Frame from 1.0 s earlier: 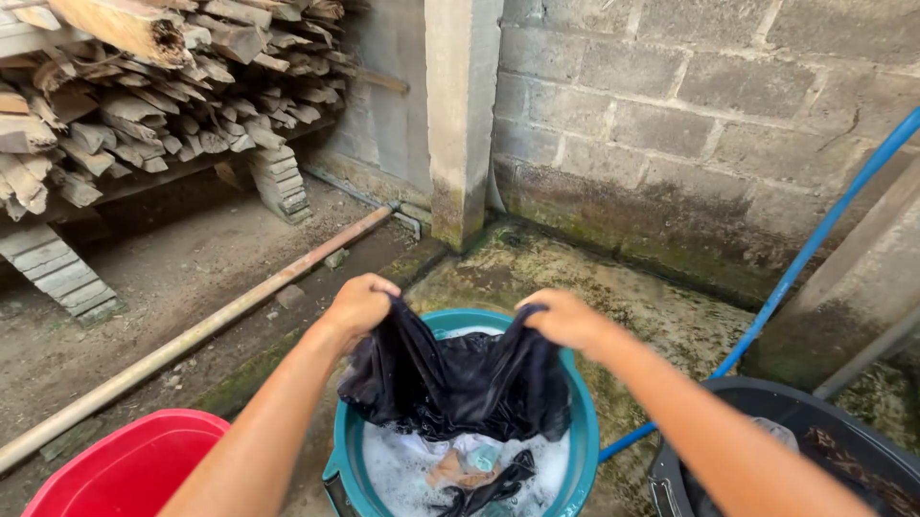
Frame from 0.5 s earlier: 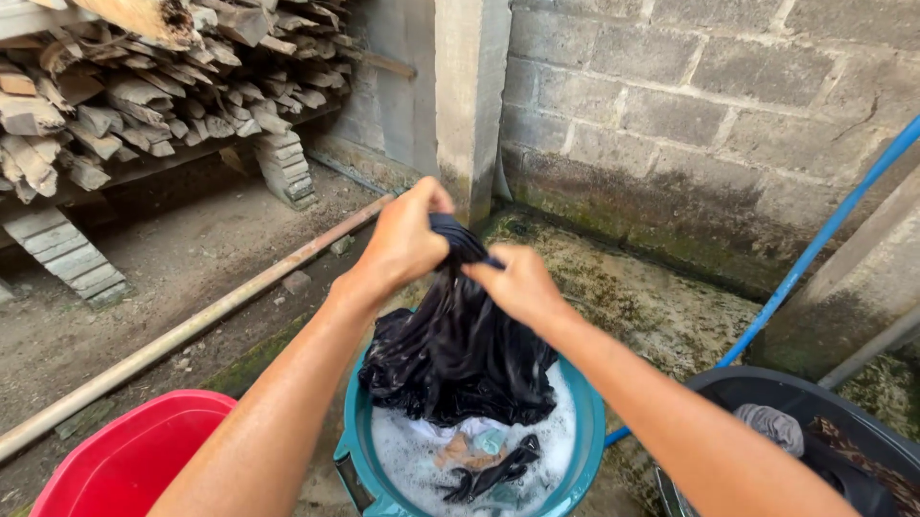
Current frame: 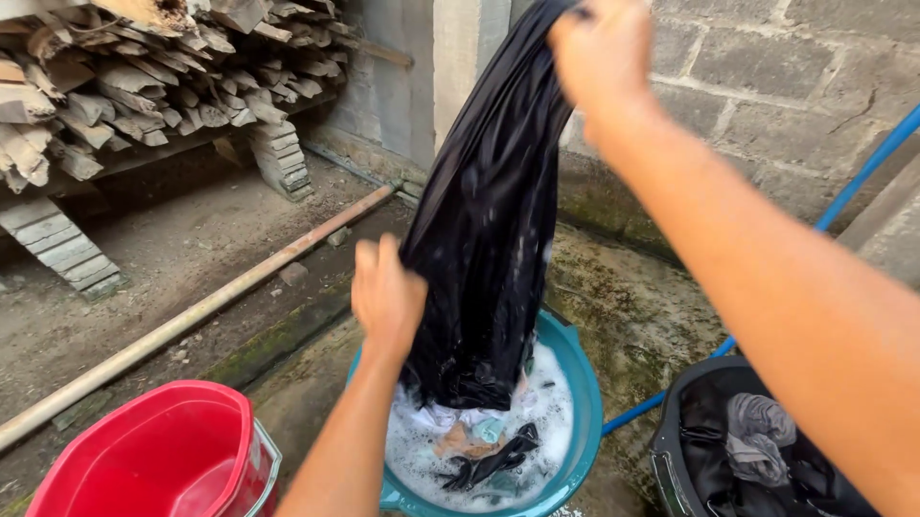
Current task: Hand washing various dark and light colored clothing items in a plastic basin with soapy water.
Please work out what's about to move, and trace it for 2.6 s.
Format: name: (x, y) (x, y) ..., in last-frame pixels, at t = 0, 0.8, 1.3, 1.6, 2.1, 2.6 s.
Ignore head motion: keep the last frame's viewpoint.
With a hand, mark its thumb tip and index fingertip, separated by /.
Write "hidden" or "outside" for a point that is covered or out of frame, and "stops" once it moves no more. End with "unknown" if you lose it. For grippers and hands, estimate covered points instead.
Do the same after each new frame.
dark navy wet cloth: (482, 237) (479, 336) (493, 358) (502, 336) (506, 362) (525, 349)
left hand: (400, 276)/(394, 248) (288, 263)/(295, 253) (226, 316)/(222, 290) (236, 319)/(245, 314) (319, 306)/(335, 294) (271, 334)/(271, 323)
right hand: (561, 23)/(569, 24) (647, 282)/(652, 286) (777, 262)/(779, 263) (806, 245)/(799, 254) (715, 195)/(703, 189) (875, 195)/(853, 189)

